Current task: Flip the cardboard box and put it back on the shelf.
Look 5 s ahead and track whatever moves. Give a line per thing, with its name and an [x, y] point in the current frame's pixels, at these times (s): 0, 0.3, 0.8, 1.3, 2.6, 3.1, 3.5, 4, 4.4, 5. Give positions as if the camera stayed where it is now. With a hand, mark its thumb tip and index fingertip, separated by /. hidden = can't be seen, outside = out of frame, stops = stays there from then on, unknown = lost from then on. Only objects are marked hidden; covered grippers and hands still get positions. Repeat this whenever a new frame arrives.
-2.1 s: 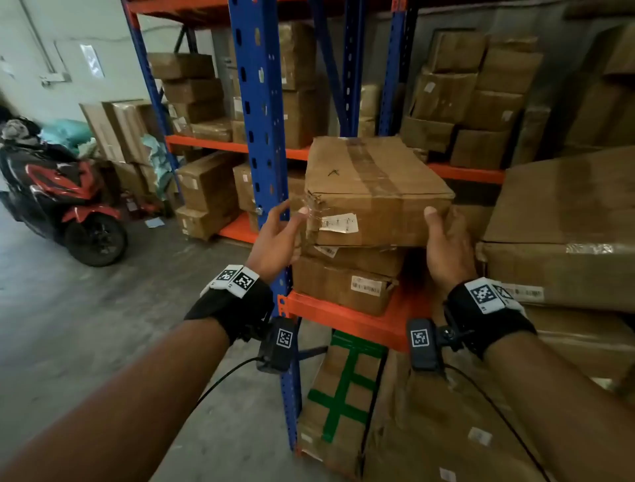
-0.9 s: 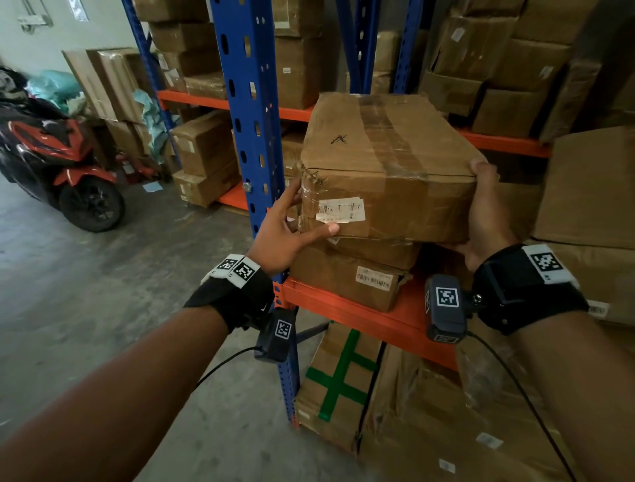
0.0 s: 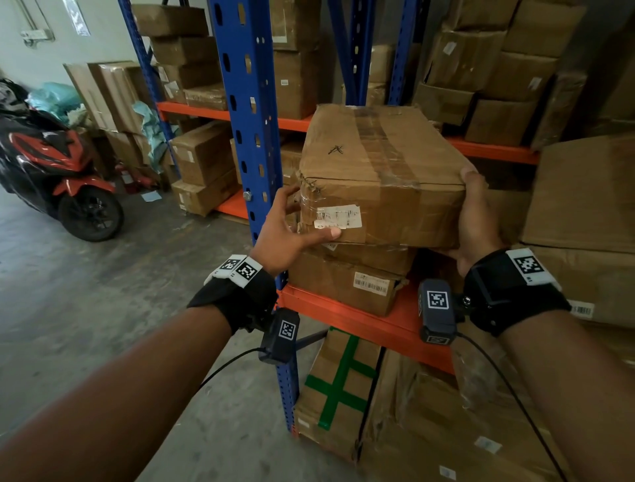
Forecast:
cardboard box with X mark and torn label: [382, 179] [380, 178] [378, 182] [382, 176] [349, 120] [371, 143] [360, 175] [357, 178] [356, 176] [356, 171]
left hand: [340, 231]/[306, 187] [342, 234]/[301, 186] [323, 166]/[314, 185] [321, 158]/[325, 176] [349, 104]/[268, 111] [356, 107]/[304, 164] [317, 170]/[305, 208] [293, 181]/[263, 150] [295, 179]/[266, 147] [298, 176]/[266, 146]
right hand: [466, 161]/[455, 183] [470, 161]/[457, 185] [453, 175]/[443, 192] [456, 163]/[462, 186] [376, 201]/[357, 220] [392, 173]/[365, 198] [403, 168]/[395, 199] [379, 233]/[446, 159] [390, 205]/[432, 157] [398, 195]/[432, 154]

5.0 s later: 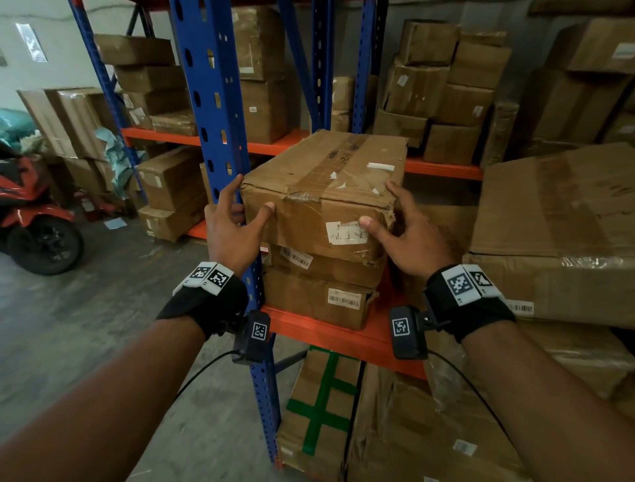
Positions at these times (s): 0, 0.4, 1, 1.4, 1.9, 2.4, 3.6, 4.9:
cardboard box with X mark and torn label: [323, 194] [326, 186] [328, 178] stops
cardboard box with barcode label: [558, 234] [558, 234] [558, 234] [558, 234] [582, 248] [595, 243] [544, 256] [523, 251]
left hand: [269, 200]/[237, 173] [293, 208]/[269, 168] [320, 202]/[295, 173] [463, 221]/[450, 228] [487, 236]/[469, 249] [475, 207]/[497, 235] [466, 234]/[469, 251] [538, 169]/[449, 180]
right hand: [361, 215]/[389, 178] [362, 200]/[382, 169] [374, 201]/[401, 171] [567, 181]/[570, 178] outside outside outside/[628, 279] [619, 224]/[597, 185]

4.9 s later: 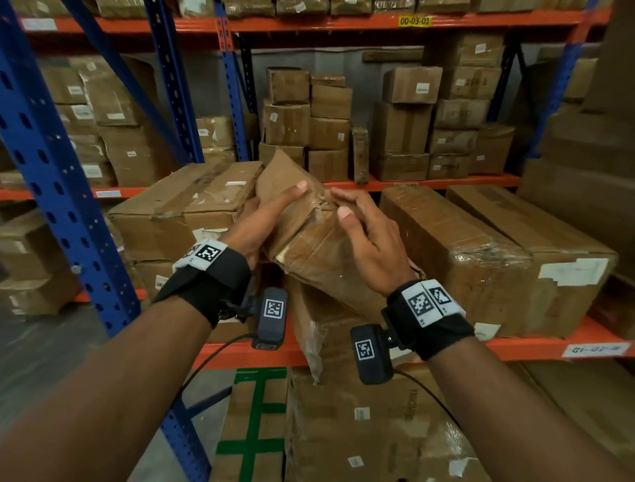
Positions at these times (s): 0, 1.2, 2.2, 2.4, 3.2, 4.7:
cardboard box with barcode label: [317, 238] [332, 249] [185, 187] [179, 185] stops
cardboard box with red CABINET print: [327, 323] [327, 323] [327, 323] [327, 323] [327, 323] [322, 292]
left hand: [305, 182]/[279, 197] [274, 230]/[289, 243] [146, 198]/[110, 179] [138, 189]/[98, 181] [168, 236]/[133, 235] [287, 311]/[278, 305]
right hand: [341, 209]/[336, 187] [395, 239]/[375, 250] [253, 158]/[237, 175] [238, 151]/[218, 169] [304, 207]/[299, 224] [378, 303]/[374, 302]

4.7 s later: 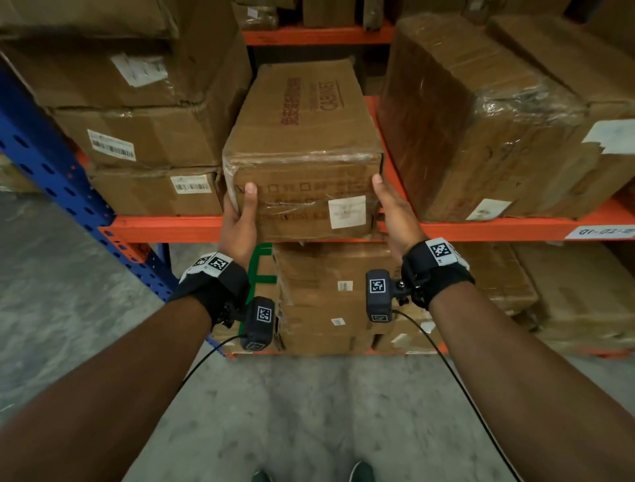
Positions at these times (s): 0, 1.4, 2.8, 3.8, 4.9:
cardboard box with red CABINET print: [303, 159] [290, 100] [319, 125] [351, 129] [366, 144]
left hand: [255, 178]/[247, 172] [266, 117]/[229, 105] [233, 104]/[261, 128] [305, 201]/[310, 217] [412, 105]/[365, 58]
right hand: [369, 169]/[366, 172] [332, 130]/[359, 106] [389, 52]/[382, 109] [344, 118]/[408, 82] [439, 218]/[423, 236]

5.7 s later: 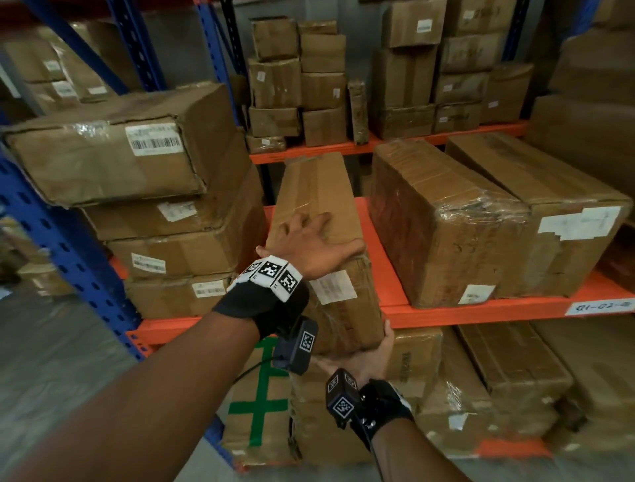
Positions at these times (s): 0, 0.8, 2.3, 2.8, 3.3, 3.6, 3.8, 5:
cardboard box with barcode label: [124, 147] [124, 147] [124, 147] [125, 143] [164, 154] [245, 152] [289, 160] [298, 208]
cardboard box with red CABINET print: [322, 253] [318, 258] [308, 279] stops
left hand: [365, 243]/[332, 213] [264, 260]/[277, 267] [39, 188]/[76, 207] [26, 123]/[50, 179] [68, 122]/[102, 155] [154, 125]/[177, 150] [209, 136]/[229, 165] [250, 223]/[248, 228]
right hand: [380, 313]/[338, 321] [360, 268]/[362, 279] [227, 145]/[241, 164] [159, 113]/[154, 135] [205, 123]/[201, 146] [293, 132]/[282, 153] [338, 142]/[327, 164] [341, 193]/[337, 209]

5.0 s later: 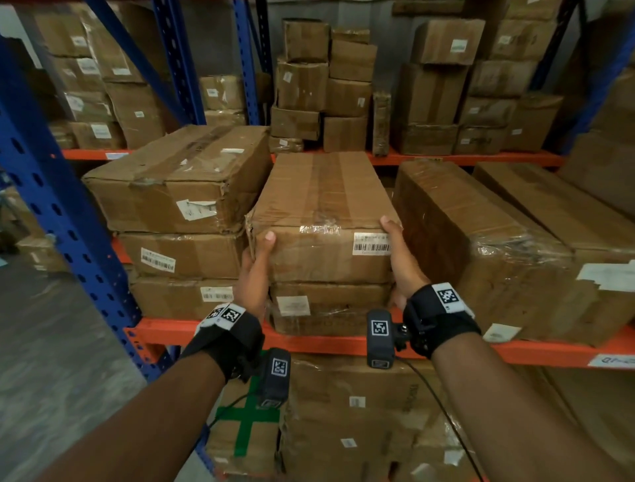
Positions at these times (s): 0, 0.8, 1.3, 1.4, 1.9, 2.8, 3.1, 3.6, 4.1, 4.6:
cardboard box wrapped in glossy tape: [481, 248] [481, 248] [481, 248] [481, 248] [508, 258] [482, 258] [472, 256] [496, 257] [500, 259] [495, 280]
left hand: [272, 232]/[267, 235] [274, 232]/[259, 234] [409, 286]/[408, 277] [431, 299]/[425, 293] [479, 291]/[436, 286] [428, 289]/[419, 286] [405, 291]/[396, 305] [447, 278]/[412, 297] [462, 274]/[401, 291] [481, 299]/[407, 281]
right hand: [376, 213]/[366, 228] [395, 252]/[393, 257] [567, 338]/[557, 338] [596, 351]/[583, 348] [549, 323]/[534, 319] [516, 287]/[504, 295] [501, 247]/[522, 221] [516, 228]/[553, 224] [528, 240]/[554, 241] [567, 294]/[529, 301]

